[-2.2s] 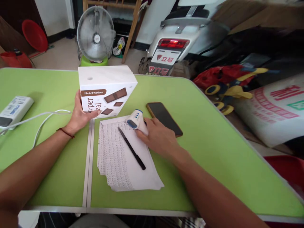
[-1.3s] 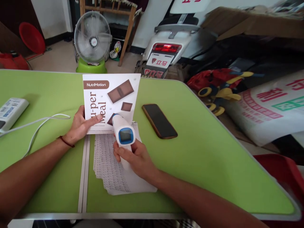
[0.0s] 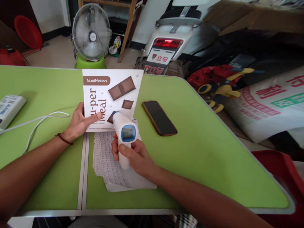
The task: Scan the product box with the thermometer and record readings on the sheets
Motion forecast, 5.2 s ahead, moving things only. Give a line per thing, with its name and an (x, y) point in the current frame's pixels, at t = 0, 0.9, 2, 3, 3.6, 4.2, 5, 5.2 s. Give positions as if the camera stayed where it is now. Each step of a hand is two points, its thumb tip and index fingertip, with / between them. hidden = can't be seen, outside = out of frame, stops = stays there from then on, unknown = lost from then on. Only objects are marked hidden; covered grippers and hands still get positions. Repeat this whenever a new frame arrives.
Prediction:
white NutriMotion product box: (111, 100) (110, 100) (110, 100) (110, 100) (111, 100) (99, 87) (102, 92) (104, 90)
white and blue infrared thermometer: (125, 135) (125, 136) (124, 136) (124, 136) (125, 136) (133, 121) (137, 118) (141, 121)
left hand: (104, 114)/(94, 106) (102, 114)/(94, 106) (102, 115)/(93, 106) (103, 114)/(94, 106) (103, 114)/(94, 105) (99, 107)/(84, 94) (99, 105)/(90, 95) unknown
right hand: (116, 145)/(117, 148) (117, 145)/(117, 147) (116, 146)/(117, 147) (116, 146)/(117, 149) (116, 145)/(117, 149) (129, 128)/(129, 121) (132, 127)/(134, 121) (122, 138)/(124, 132)

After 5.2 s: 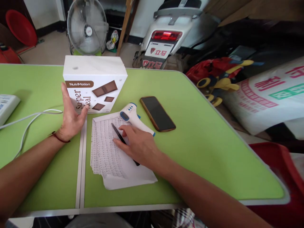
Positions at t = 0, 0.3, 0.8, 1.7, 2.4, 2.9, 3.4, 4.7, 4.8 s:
black pen: (123, 142) (129, 143) (148, 144) (143, 139) (138, 140) (138, 137) (136, 140) (141, 133) (141, 125)
right hand: (116, 137)/(118, 130) (123, 133)/(115, 128) (129, 130)/(127, 128) (121, 134)/(119, 134) (118, 133)/(117, 134) (117, 131)/(117, 133) (117, 134)/(116, 134) (119, 131)/(119, 131) (118, 129)/(119, 130)

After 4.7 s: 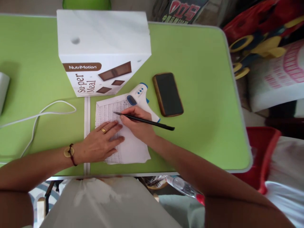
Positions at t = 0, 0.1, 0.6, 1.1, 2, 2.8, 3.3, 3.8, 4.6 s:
black pen: (144, 121) (146, 113) (143, 121) (139, 121) (140, 122) (141, 123) (143, 121) (145, 122) (140, 123)
right hand: (121, 115)/(121, 115) (120, 114)/(121, 115) (119, 116)/(118, 117) (118, 116)/(117, 119) (118, 117)/(118, 119) (118, 117)/(118, 120) (120, 116)/(120, 118) (121, 116)/(121, 119) (117, 118)/(117, 120)

